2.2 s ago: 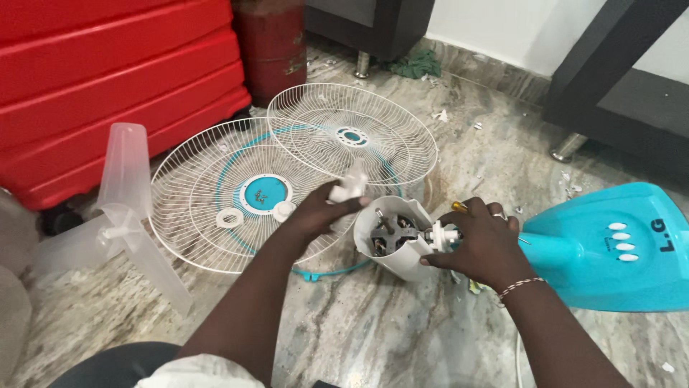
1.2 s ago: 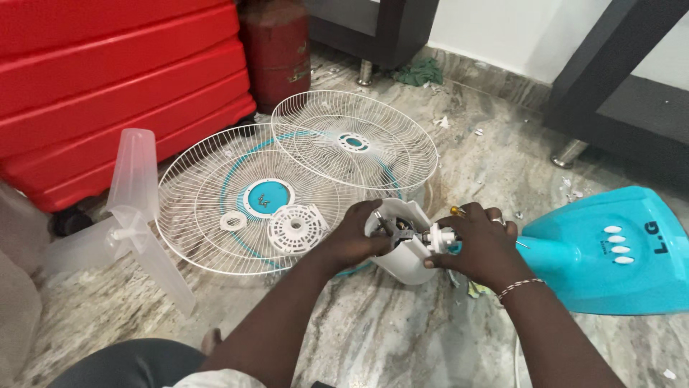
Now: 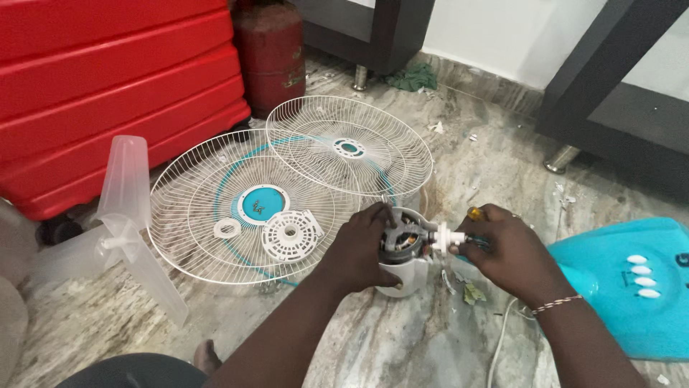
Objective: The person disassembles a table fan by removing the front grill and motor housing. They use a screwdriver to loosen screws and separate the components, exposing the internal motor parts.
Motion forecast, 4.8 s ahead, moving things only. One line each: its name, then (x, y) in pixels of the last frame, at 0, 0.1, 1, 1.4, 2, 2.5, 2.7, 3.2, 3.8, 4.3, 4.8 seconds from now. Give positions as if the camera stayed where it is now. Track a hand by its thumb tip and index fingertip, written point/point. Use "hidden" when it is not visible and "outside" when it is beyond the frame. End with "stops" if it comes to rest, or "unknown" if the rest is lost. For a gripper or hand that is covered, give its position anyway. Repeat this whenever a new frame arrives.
turquoise table fan with white motor housing: (474, 245) (477, 240) (469, 248) (470, 251) (480, 251) (504, 297) (431, 258) (511, 269) (518, 268) (523, 273) (454, 253)
yellow-handled screwdriver: (475, 214) (482, 209) (473, 212) (475, 215) (495, 209) (468, 198) (463, 181) (434, 180) (438, 186) (445, 190) (491, 170)
left hand: (398, 287)/(388, 213) (399, 281)/(391, 206) (405, 254)/(388, 205) (385, 266)/(379, 207) (386, 256)/(385, 209) (396, 255)/(391, 201) (397, 252)/(396, 199) (411, 262)/(402, 189) (427, 271)/(403, 217) (423, 281)/(415, 217) (382, 227)/(407, 248)
right hand: (459, 252)/(461, 238) (462, 246)/(461, 229) (440, 251)/(452, 236) (445, 260)/(453, 239) (457, 245)/(465, 228) (430, 241)/(444, 213) (414, 220)/(439, 179) (414, 205)/(421, 199) (424, 215)/(426, 208) (423, 217)/(428, 212) (456, 194)/(456, 195)

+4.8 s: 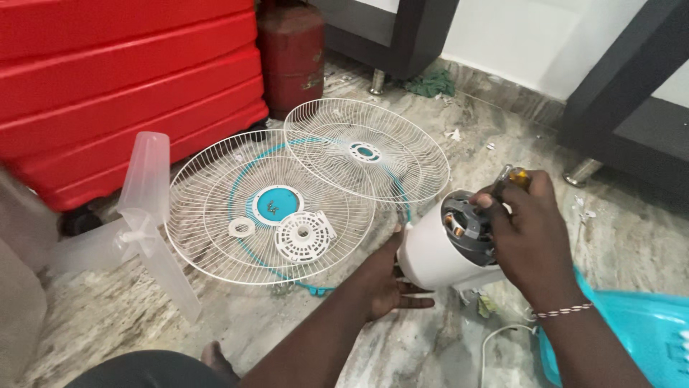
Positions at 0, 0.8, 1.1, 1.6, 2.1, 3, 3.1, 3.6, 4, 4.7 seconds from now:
turquoise table fan with white motor housing: (474, 259) (443, 264) (460, 263) (471, 263) (539, 275) (463, 257) (468, 246) (490, 234) (487, 226) (465, 219)
yellow-handled screwdriver: (519, 177) (479, 182) (503, 173) (521, 176) (469, 205) (516, 185) (563, 172) (642, 178) outside (480, 93)
left hand: (399, 229)/(422, 251) (374, 217)/(394, 217) (391, 224)/(398, 223) (398, 220)/(388, 240) (386, 228)/(387, 234) (403, 219)/(397, 252) (407, 194)/(400, 228) (434, 139)/(405, 166) (424, 138)/(400, 160) (397, 153)/(398, 145)
right hand: (481, 199)/(480, 200) (442, 208)/(451, 202) (469, 193)/(477, 192) (478, 199)/(479, 199) (445, 231)/(449, 225) (476, 204)/(481, 205) (511, 184)/(507, 194) (591, 174)/(557, 179) (670, 98)/(687, 85) (431, 142)/(444, 130)

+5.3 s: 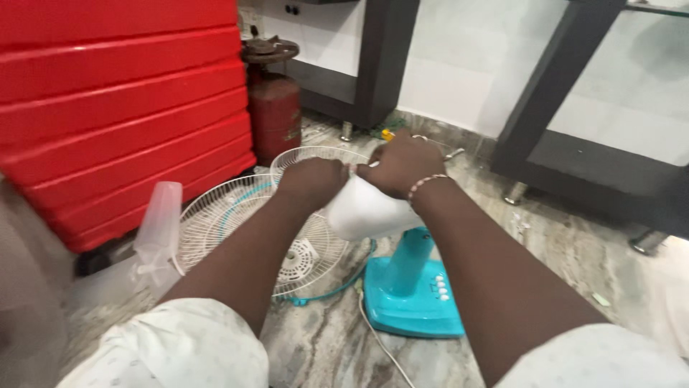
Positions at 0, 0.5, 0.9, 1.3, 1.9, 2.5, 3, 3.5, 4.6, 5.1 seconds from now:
left hand: (345, 171)/(335, 179) (348, 168)/(327, 175) (342, 180)/(340, 177) (342, 170)/(332, 182) (336, 171)/(325, 180) (326, 180)/(332, 177) (340, 181)/(330, 182) (349, 166)/(331, 187) (346, 176)/(334, 180) (339, 188)/(338, 181)

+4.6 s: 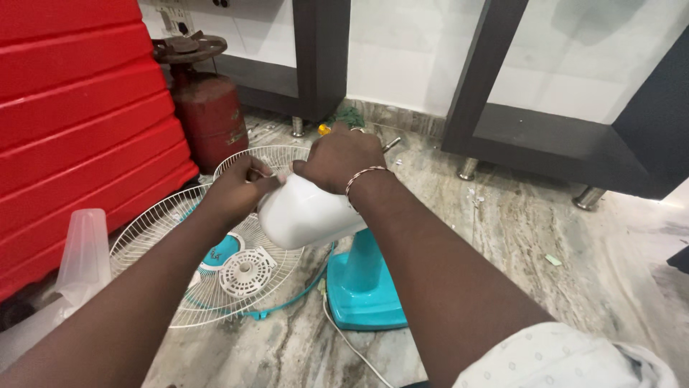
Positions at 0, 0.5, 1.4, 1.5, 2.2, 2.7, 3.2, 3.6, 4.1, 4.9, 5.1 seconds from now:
turquoise table fan with white motor housing: (342, 224) (343, 220) (341, 221) (341, 222) (340, 221) (338, 222) (337, 221) (334, 220) (337, 217) (332, 204) (332, 204)
yellow-handled screwdriver: (324, 130) (324, 125) (322, 126) (321, 127) (316, 128) (313, 128) (308, 128) (302, 126) (290, 129) (210, 201) (240, 224)
left hand: (283, 174)/(275, 180) (277, 188)/(277, 180) (287, 167)/(263, 188) (289, 170)/(262, 194) (277, 183)/(277, 171) (276, 187)/(272, 180) (281, 176)/(273, 189) (291, 170)/(273, 198) (293, 188)/(288, 182) (249, 217)/(261, 215) (249, 240)/(252, 242)
right hand: (294, 169)/(318, 163) (295, 166)/(315, 163) (291, 168)/(316, 165) (291, 167)/(315, 165) (295, 165)/(313, 163) (295, 167)/(313, 161) (295, 168)/(313, 161) (293, 167)/(312, 161) (290, 177)/(322, 160) (218, 185)/(232, 158) (235, 176)/(245, 162)

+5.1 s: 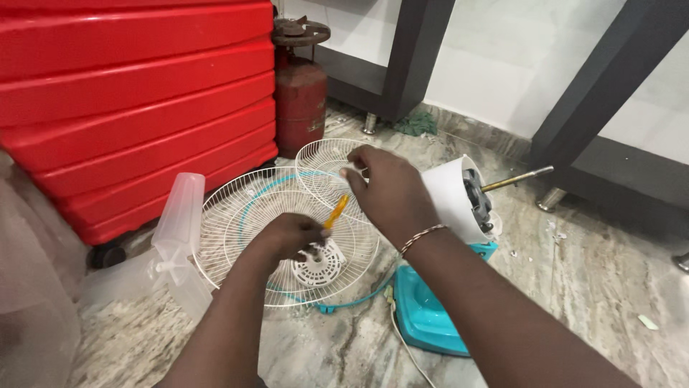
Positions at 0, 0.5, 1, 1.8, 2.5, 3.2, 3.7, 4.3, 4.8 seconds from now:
turquoise table fan with white motor housing: (454, 221) (414, 238) (438, 239) (428, 240) (446, 234) (426, 241) (427, 239) (424, 248) (412, 245)
yellow-handled screwdriver: (332, 219) (324, 240) (307, 285) stops
left hand: (325, 233)/(324, 235) (372, 220)/(373, 202) (426, 229)/(400, 181) (424, 231)/(400, 187) (422, 232)/(400, 189) (404, 208)/(400, 197) (385, 188)/(386, 186) (392, 199)/(393, 175) (387, 192)/(387, 178)
right hand: (345, 172)/(354, 159) (368, 194)/(383, 180) (391, 178)/(382, 176) (396, 179)/(396, 179) (390, 185)/(392, 179) (373, 176)/(403, 184) (394, 183)/(405, 175) (403, 177)/(407, 172) (400, 179)/(407, 175)

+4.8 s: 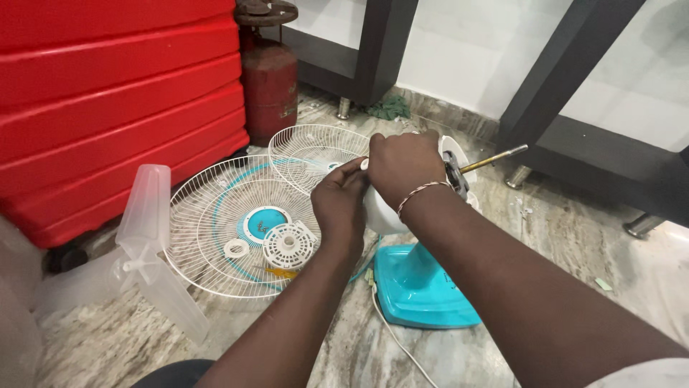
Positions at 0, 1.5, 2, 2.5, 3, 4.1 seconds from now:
turquoise table fan with white motor housing: (396, 225) (418, 214) (418, 216) (418, 217) (417, 215) (419, 210)
left hand: (367, 174)/(366, 161) (361, 176)/(365, 162) (361, 164)/(351, 169) (364, 174)/(358, 156) (361, 173)/(352, 166) (355, 171)/(357, 157)
right hand: (380, 161)/(386, 156) (404, 127)/(412, 124) (387, 169)/(397, 157) (392, 166)/(401, 156) (392, 167)/(399, 154) (381, 173)/(390, 145)

